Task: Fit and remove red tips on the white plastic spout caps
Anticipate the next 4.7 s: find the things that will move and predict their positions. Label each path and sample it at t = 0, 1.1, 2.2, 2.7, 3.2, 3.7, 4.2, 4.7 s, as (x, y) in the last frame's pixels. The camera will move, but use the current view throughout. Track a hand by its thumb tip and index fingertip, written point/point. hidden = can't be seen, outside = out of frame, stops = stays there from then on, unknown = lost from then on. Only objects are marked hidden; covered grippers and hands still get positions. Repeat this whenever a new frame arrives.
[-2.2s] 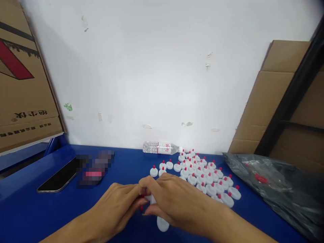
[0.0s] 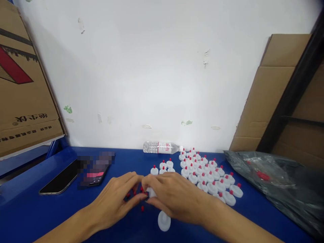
white plastic spout cap: (151, 193) hidden (178, 165) stops
white plastic spout cap: (170, 165) (170, 165) (170, 165) (170, 165) (170, 163) (170, 160) (170, 158) (169, 164)
small red tip: (143, 191) hidden (136, 177) (135, 177) hidden hidden hidden hidden
small red tip: (170, 159) (170, 159) (170, 159) (170, 159) (158, 172) (138, 193) (135, 183) (132, 174)
left hand: (143, 192)/(141, 193) (137, 194)/(137, 206) (140, 177)/(141, 176) (139, 178)/(140, 179) (139, 178)/(138, 186) (142, 194)/(138, 201) (134, 168)/(125, 182) (136, 174)/(139, 177)
right hand: (148, 202)/(144, 191) (140, 215)/(144, 207) (175, 160)/(183, 170) (173, 161)/(174, 165) unknown

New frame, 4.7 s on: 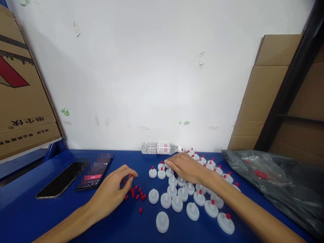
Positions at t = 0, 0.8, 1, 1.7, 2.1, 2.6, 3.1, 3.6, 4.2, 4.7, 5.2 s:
white plastic spout cap: (161, 167) (166, 160) (162, 165) (136, 186) (166, 157) (161, 164) stops
white plastic spout cap: (161, 174) (161, 174) (161, 174) (161, 174) (161, 174) (161, 174) (161, 174) (160, 172) (150, 182) (160, 175) (160, 175)
small red tip: (162, 169) (162, 169) (162, 169) (162, 169) (162, 169) (162, 169) (158, 172) (154, 176) (140, 176) (130, 176) hidden
left hand: (134, 175)/(137, 179) (136, 178)/(137, 183) (136, 176)/(139, 176) (135, 181)/(124, 201) (121, 160)/(116, 178) (137, 174)/(138, 177) (136, 178)/(138, 183) (137, 179)/(140, 178) (133, 181)/(127, 199) (135, 176)/(133, 183) (137, 179)/(138, 183)
right hand: (167, 161)/(175, 171) (161, 161)/(161, 161) (157, 169)/(156, 164) (139, 192)/(139, 197) (166, 159)/(162, 162) (171, 170)/(158, 161) (165, 171)/(161, 175) (156, 178)/(155, 175) (155, 185)/(147, 188) (160, 172)/(166, 182) (149, 182)/(146, 173)

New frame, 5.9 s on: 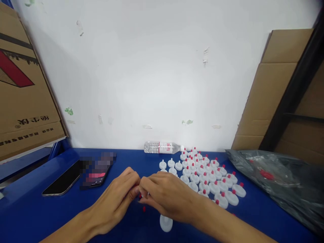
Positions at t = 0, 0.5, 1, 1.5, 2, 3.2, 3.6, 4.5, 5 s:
white plastic spout cap: (143, 194) (154, 175) (151, 174) stops
white plastic spout cap: hidden hidden hidden (186, 172) (185, 171) (163, 218) (160, 224) (161, 222) (162, 221)
left hand: (139, 185)/(137, 199) (134, 168)/(125, 181) (138, 174)/(137, 180) (138, 177)/(141, 181) (132, 173)/(139, 178) (146, 210)/(150, 205) (152, 220)/(148, 231) (152, 215)/(145, 227) unknown
right hand: (141, 203)/(143, 198) (150, 182)/(148, 177) (160, 167)/(156, 165) (189, 166)/(190, 172) (186, 170)/(187, 176) (158, 217)/(153, 222) (150, 222)/(154, 231) (150, 231)/(157, 233) (152, 228)/(158, 237)

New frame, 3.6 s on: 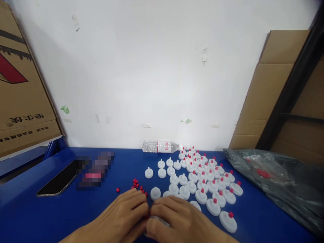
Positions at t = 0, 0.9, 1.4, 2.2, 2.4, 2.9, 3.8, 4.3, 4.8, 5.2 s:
white plastic spout cap: (158, 223) (160, 222) (161, 221) (184, 166) (184, 170) stops
white plastic spout cap: (193, 177) (193, 177) (193, 177) (193, 177) (193, 177) (193, 177) (175, 177) (156, 206) (171, 186) (194, 161)
small red tip: hidden hidden hidden hidden hidden (194, 172) (172, 189) hidden hidden hidden
right hand: (148, 222)/(152, 231) (148, 231)/(155, 233) (151, 228)/(157, 237) (187, 166)/(183, 170) (187, 166)/(184, 171) (194, 173)/(193, 175) (179, 182)/(173, 185) (152, 211)/(154, 206) (172, 188)/(163, 187) (193, 159)/(192, 157)

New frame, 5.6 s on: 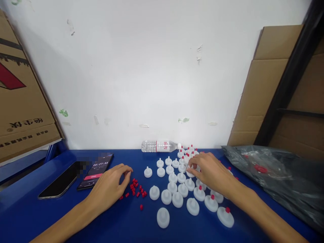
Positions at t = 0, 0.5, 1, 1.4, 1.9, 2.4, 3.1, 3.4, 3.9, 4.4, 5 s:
white plastic spout cap: hidden hidden hidden hidden (188, 166) (165, 199) (160, 191) (188, 158) (188, 164) (188, 168) (188, 168)
small red tip: hidden hidden hidden hidden hidden (155, 191) (142, 188) (136, 187) (126, 185) (126, 185) hidden
left hand: (132, 172)/(133, 174) (131, 176)/(128, 185) (132, 173)/(123, 188) (131, 172)/(123, 187) (131, 172)/(125, 185) (138, 198)/(143, 197) (123, 172)/(115, 196) (120, 162)/(115, 181) (125, 163)/(120, 179) (132, 168)/(130, 179) (135, 171)/(134, 179)
right hand: (189, 168)/(191, 170) (188, 163)/(194, 173) (188, 163)/(192, 171) (188, 163)/(184, 160) (188, 161)/(183, 158) (162, 199)/(160, 197) (167, 195)/(162, 200) (187, 157)/(182, 155) (187, 160)/(183, 163) (187, 158)/(189, 168) (188, 159)/(190, 168)

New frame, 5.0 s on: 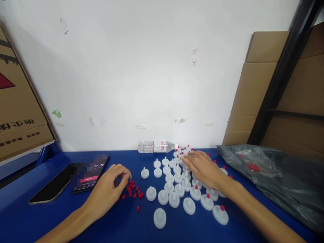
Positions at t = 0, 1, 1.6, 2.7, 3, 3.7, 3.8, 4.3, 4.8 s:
white plastic spout cap: hidden hidden (188, 167) (152, 211) (151, 211) (193, 158) (190, 162) (185, 167) hidden
left hand: (131, 173)/(130, 181) (131, 173)/(132, 176) (136, 183)/(136, 188) (140, 210)/(146, 213) (142, 208)/(142, 220) (129, 172)/(124, 183) (132, 175)/(129, 185) (132, 178)/(134, 181) (136, 183)/(137, 186)
right hand: (184, 159)/(186, 168) (183, 161)/(187, 171) (186, 165)/(187, 168) (144, 217)/(145, 209) (147, 207)/(146, 205) (187, 156)/(186, 156) (184, 159)/(185, 160) (183, 160)/(182, 162) (177, 164)/(173, 157)

